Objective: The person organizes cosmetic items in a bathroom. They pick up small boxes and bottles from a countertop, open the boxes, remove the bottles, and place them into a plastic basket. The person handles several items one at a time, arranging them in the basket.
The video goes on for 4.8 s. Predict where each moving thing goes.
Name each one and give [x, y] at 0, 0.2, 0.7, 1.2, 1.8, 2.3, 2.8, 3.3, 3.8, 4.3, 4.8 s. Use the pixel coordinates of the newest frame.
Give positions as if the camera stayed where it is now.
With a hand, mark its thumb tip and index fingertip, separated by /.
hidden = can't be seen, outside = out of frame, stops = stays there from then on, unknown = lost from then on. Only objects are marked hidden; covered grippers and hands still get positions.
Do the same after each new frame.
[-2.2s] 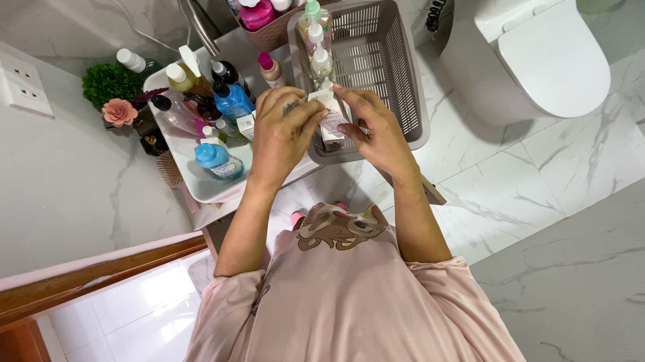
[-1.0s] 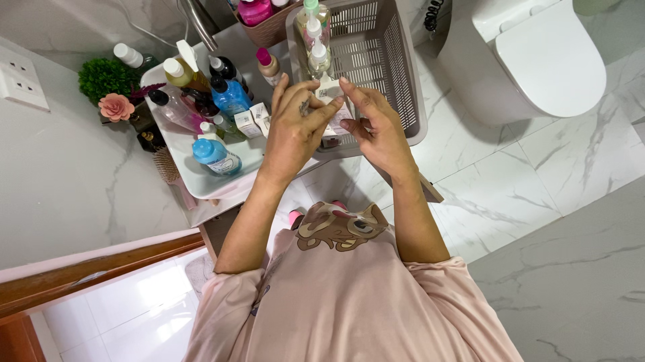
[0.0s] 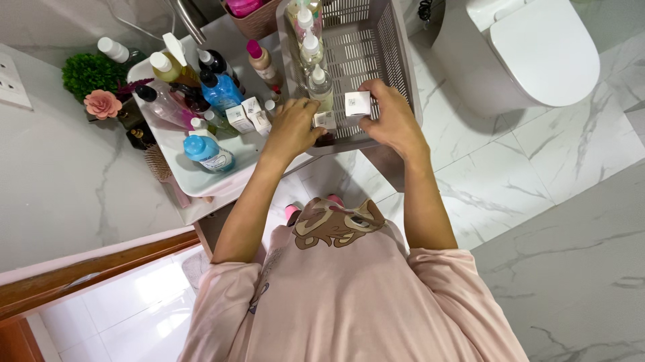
small white cosmetic box: [357, 106] [353, 111] [347, 119] [347, 124] [347, 119] [327, 115] stops
small white cosmetic box: [239, 119] [239, 119] [239, 119] [239, 119] [239, 119] [239, 119] [239, 119] [237, 109] [254, 111] [212, 108] [210, 119]
left hand: [324, 133]/[318, 104] [321, 137]/[319, 113] [317, 136]/[321, 116] [318, 139]/[322, 117] [324, 131]/[318, 101] [247, 90]/[219, 57] [155, 110]/[107, 83] [144, 108]/[100, 81] [148, 109]/[109, 81] [190, 135]/[164, 91] [168, 138]/[148, 110]
right hand: [362, 119]/[362, 89] [358, 125]/[356, 98] [354, 133]/[350, 107] [356, 139]/[349, 112] [347, 131]/[346, 102] [279, 67]/[277, 47] [195, 78]/[185, 60] [233, 105]/[218, 97] [249, 117]/[241, 103] [198, 125]/[181, 85] [192, 146]/[183, 103]

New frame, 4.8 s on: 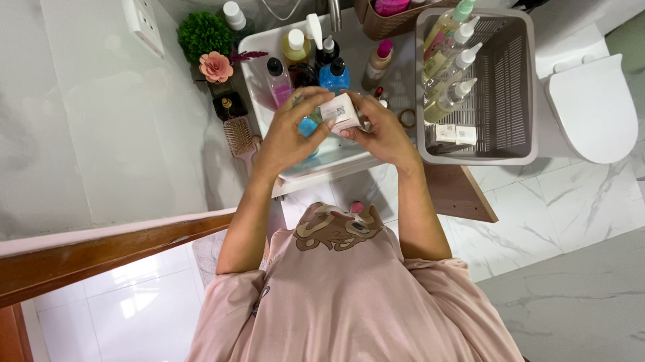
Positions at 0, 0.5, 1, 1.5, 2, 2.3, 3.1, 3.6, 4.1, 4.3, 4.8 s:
small white cosmetic box: [340, 114] [348, 122] [350, 135] [354, 130] [354, 135] [355, 142] [357, 135] [354, 129] [354, 128] [355, 128] [354, 137]
left hand: [333, 123]/[333, 93] [331, 133]/[343, 103] [329, 124]/[327, 113] [344, 148]/[343, 132] [346, 148]/[340, 139] [348, 158]/[359, 133] [318, 127]/[313, 119] [325, 135]/[306, 110] [326, 141]/[320, 120] [332, 161]/[334, 124] [343, 170]/[357, 136]
right hand: [339, 135]/[344, 94] [349, 138]/[350, 102] [361, 148]/[353, 118] [371, 143]/[359, 113] [371, 145]/[357, 115] [372, 155]/[360, 121] [373, 148]/[362, 117] [363, 144]/[362, 111] [361, 148]/[359, 114] [366, 143]/[361, 111] [370, 145]/[354, 118]

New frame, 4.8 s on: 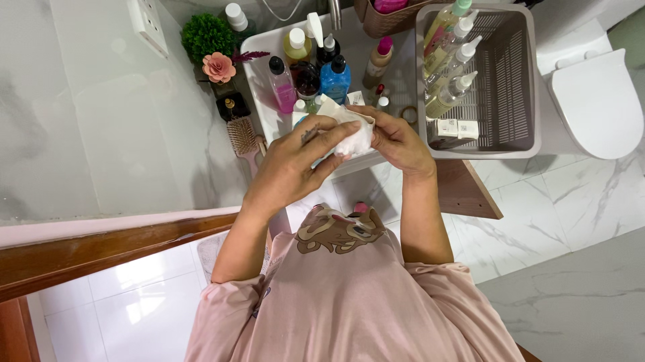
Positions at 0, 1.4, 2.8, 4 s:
small white cosmetic box: [354, 131] [352, 121] [344, 113] [348, 129]
left hand: [342, 161]/[355, 126] [335, 149]/[339, 120] [332, 131]/[345, 114] [339, 136]/[340, 111]
right hand: [369, 137]/[353, 110] [356, 134]/[354, 100] [351, 130]/[356, 93] [347, 145]/[354, 109]

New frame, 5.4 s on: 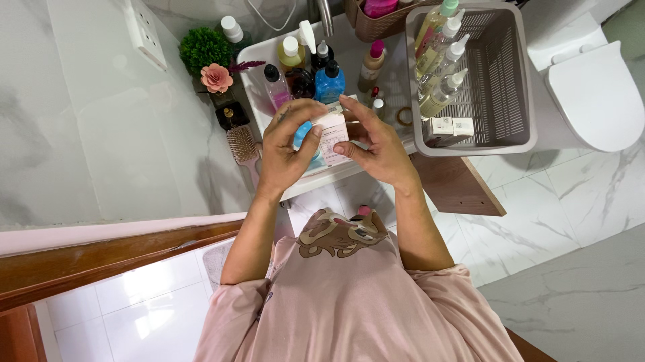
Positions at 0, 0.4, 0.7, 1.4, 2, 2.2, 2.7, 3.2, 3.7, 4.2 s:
small white cosmetic box: [334, 136] [335, 135] [335, 135] [335, 130] [341, 132] [341, 133] [350, 140] [403, 136] [477, 123] [518, 106]
left hand: [319, 130]/[323, 111] [321, 129]/[329, 117] [326, 128]/[325, 107] [325, 122]/[327, 104] [336, 173]/[325, 98] [334, 176]/[325, 100] [343, 180]/[334, 100] [388, 173]/[401, 94] [446, 161]/[475, 82] [497, 130]/[498, 74]
right hand: [336, 151]/[342, 99] [336, 150]/[341, 100] [337, 145]/[342, 101] [337, 137]/[342, 103] [350, 182]/[367, 88] [347, 182]/[359, 87] [356, 183]/[359, 104] [398, 177]/[423, 100] [491, 161]/[505, 91] [525, 117]/[548, 88]

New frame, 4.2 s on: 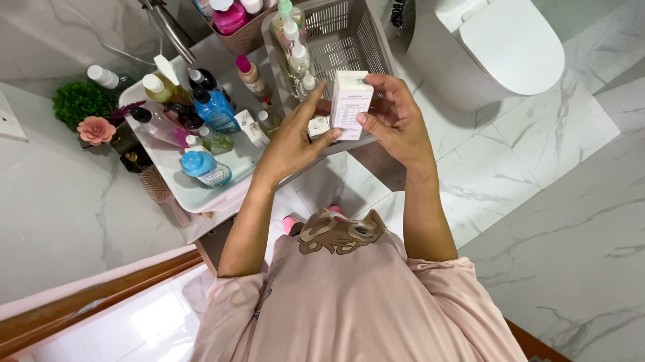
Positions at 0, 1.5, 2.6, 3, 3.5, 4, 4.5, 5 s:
small white cosmetic box: [351, 107] [364, 94] [371, 98] [365, 107] [362, 111] stops
left hand: [343, 134]/[324, 79] [348, 114]/[330, 87] [333, 122]/[336, 108] [334, 128]/[335, 112] [332, 126]/[335, 114] [332, 125]/[335, 115] [333, 124]/[334, 110] [319, 108]/[312, 82]
right hand: [359, 117]/[369, 82] [399, 105]/[394, 72] [380, 112]/[376, 90] [372, 116]/[363, 96] [370, 121]/[360, 101] [370, 121]/[358, 99] [367, 120]/[359, 95] [355, 94]/[354, 69]

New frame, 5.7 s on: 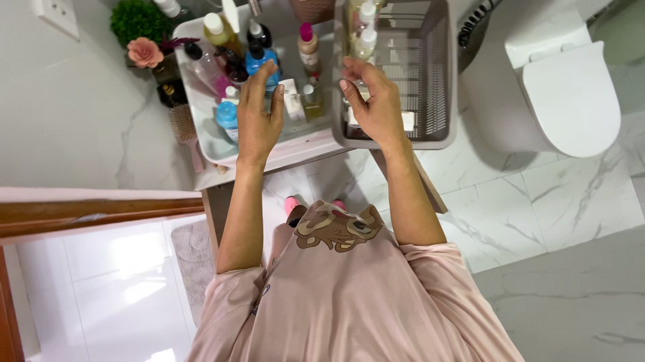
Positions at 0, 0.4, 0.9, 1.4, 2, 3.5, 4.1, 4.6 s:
small white cosmetic box: [294, 106] [294, 106] [294, 106] [302, 107] [303, 110] [262, 111] [266, 109] [266, 119]
left hand: [281, 87]/[270, 62] [237, 92]/[221, 69] [218, 90]/[202, 68] [213, 88]/[198, 66] [218, 92]/[206, 70] [257, 136]/[244, 87] [255, 127]/[246, 90] [254, 136]/[249, 101]
right hand: [342, 82]/[346, 60] [301, 86]/[301, 64] [299, 105]/[293, 95] [297, 119]/[300, 103] [298, 120]/[301, 108] [258, 134]/[260, 90] [264, 127]/[263, 89] [272, 128]/[264, 98]

